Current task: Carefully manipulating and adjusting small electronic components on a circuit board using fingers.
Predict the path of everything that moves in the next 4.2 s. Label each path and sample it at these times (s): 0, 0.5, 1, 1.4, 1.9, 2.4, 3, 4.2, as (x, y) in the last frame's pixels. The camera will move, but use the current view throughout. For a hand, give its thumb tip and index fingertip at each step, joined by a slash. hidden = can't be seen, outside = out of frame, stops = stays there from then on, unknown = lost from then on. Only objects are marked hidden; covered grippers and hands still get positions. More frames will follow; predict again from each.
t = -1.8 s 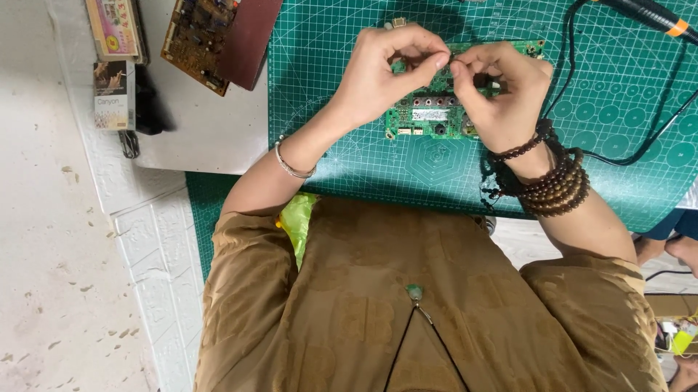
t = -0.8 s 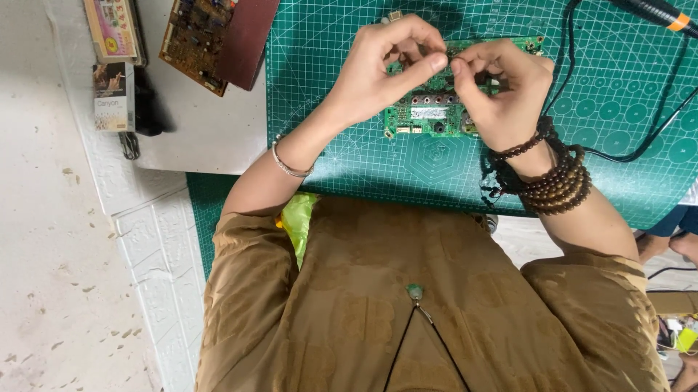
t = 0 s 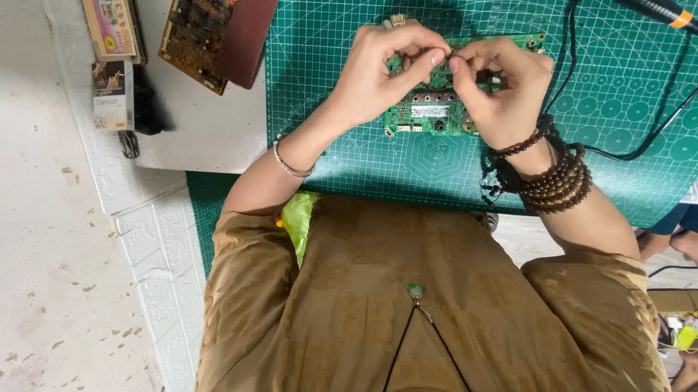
right hand: (452, 56)/(459, 62) (450, 57)/(457, 63) (454, 58)/(461, 62) (451, 60)/(458, 62) (448, 61)/(454, 63) (441, 65)/(446, 72) (448, 60)/(455, 68) (441, 66)/(445, 71)

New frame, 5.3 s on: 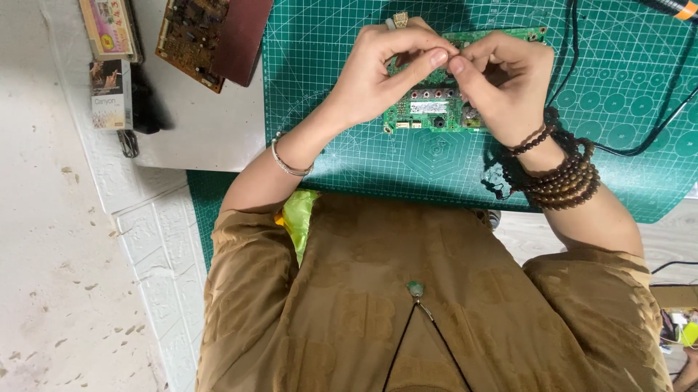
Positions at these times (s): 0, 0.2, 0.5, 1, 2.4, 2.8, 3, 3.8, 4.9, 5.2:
left hand: (445, 58)/(457, 54) (443, 56)/(455, 55) (438, 50)/(450, 48) (443, 50)/(451, 51) (447, 52)/(452, 49) (444, 48)/(453, 45) (443, 48)/(454, 45) (444, 51)/(440, 53) (434, 37)/(440, 32) (436, 56)/(435, 53)
right hand: (450, 55)/(454, 72) (449, 55)/(454, 71) (452, 55)/(457, 76) (471, 62)/(457, 68) (450, 55)/(456, 66) (451, 54)/(456, 65) (450, 54)/(456, 64) (448, 56)/(456, 68) (452, 52)/(458, 63) (453, 48)/(456, 56)

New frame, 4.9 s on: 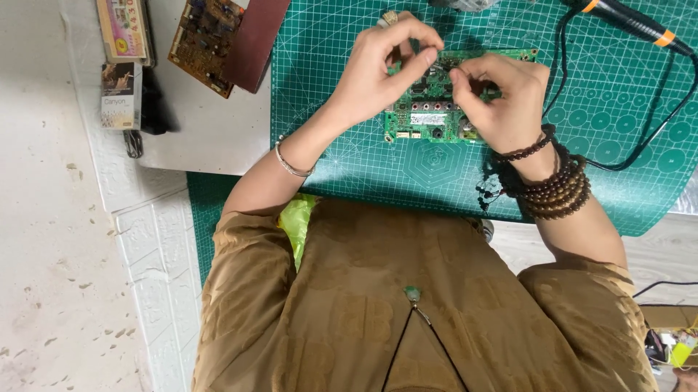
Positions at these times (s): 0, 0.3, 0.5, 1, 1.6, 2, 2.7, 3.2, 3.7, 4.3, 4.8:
tiny dark electronic component: (454, 66) (450, 65) (448, 67) (459, 58) (447, 65) (444, 67) hidden hidden (447, 79) hidden hidden
left hand: (435, 54)/(442, 49) (437, 72)/(436, 70) (438, 76)/(434, 73) (424, 53)/(425, 47) (418, 32)/(417, 36) (441, 68)/(434, 86) (426, 44)/(424, 41) (432, 55)/(436, 23) (443, 74)/(440, 69) (420, 62)/(419, 62) (416, 58)/(416, 58)
right hand: (452, 68)/(457, 79) (453, 64)/(455, 72) (452, 66)/(452, 66) (463, 55)/(457, 61) (447, 67)/(446, 63) (443, 74)/(441, 66) (464, 65)/(460, 83) (458, 65)/(457, 80) (451, 76)/(452, 89) (476, 63)/(472, 75) (470, 56)/(479, 25)

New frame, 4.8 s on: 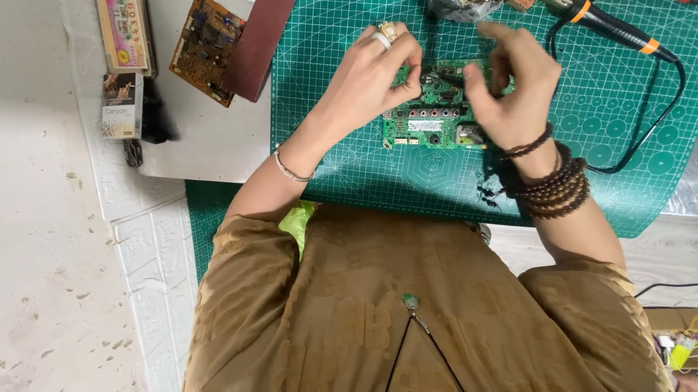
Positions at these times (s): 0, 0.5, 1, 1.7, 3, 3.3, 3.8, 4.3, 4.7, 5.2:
left hand: (412, 66)/(412, 67) (430, 84)/(427, 82) (422, 100)/(420, 100) (414, 66)/(408, 71) (433, 75)/(429, 78) (425, 73)/(424, 77) (386, 43)/(386, 45) (428, 67)/(437, 37) (440, 72)/(435, 68) (417, 43)/(411, 43)
right hand: (464, 64)/(472, 35) (441, 83)/(444, 86) (461, 92)/(463, 94) (500, 49)/(482, 27) (437, 80)/(438, 85) (442, 77)/(442, 88) (494, 41)/(489, 56) (468, 56)/(465, 68) (455, 65)/(454, 74) (481, 47)/(478, 56)

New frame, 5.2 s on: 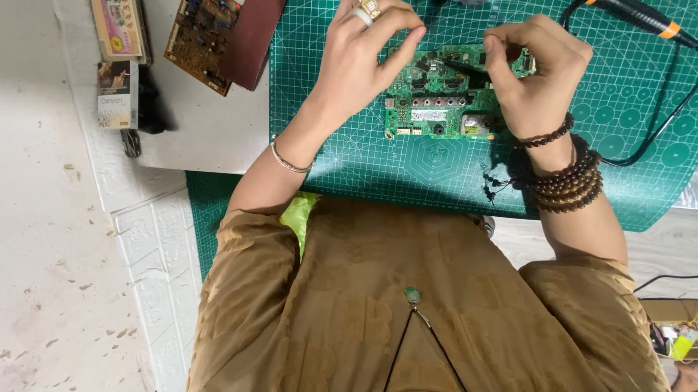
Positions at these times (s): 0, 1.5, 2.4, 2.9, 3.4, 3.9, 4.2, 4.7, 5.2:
left hand: (422, 27)/(416, 27) (434, 44)/(431, 39) (421, 42)/(419, 35) (431, 39)/(433, 36) (441, 58)/(448, 53) (443, 59)/(453, 52) (441, 58)/(449, 52) (440, 56)/(444, 52) (438, 56)/(442, 48)
right hand: (490, 31)/(487, 41) (473, 51)/(472, 58) (464, 49)/(464, 52) (471, 44)/(471, 53) (479, 49)/(484, 64) (479, 49)/(480, 57) stops

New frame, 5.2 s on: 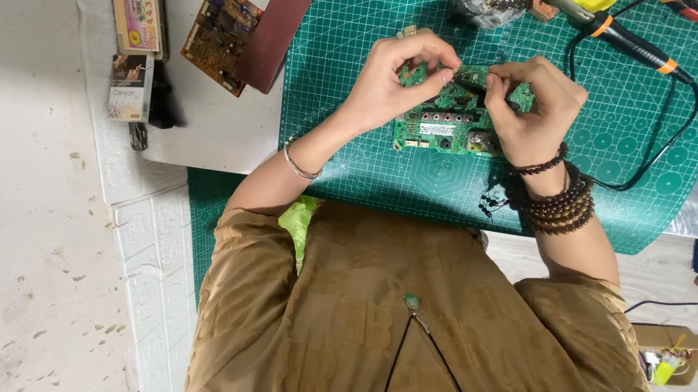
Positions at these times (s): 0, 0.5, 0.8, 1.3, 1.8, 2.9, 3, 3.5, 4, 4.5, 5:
left hand: (452, 74)/(457, 67) (454, 73)/(461, 68) (455, 75)/(458, 69) (456, 73)/(464, 67) (458, 79)/(465, 61) (460, 80)/(465, 71) (461, 81)/(466, 73) (459, 87)/(465, 76) stops
right hand: (492, 69)/(490, 74) (492, 68)/(491, 75) (493, 68)/(492, 75) (495, 71)/(497, 84) (489, 71)/(494, 83) (488, 74)/(490, 87) (486, 74)/(489, 88) (477, 76)/(485, 91) (467, 81)/(470, 82) (466, 82)/(466, 85) (461, 84)/(467, 85)

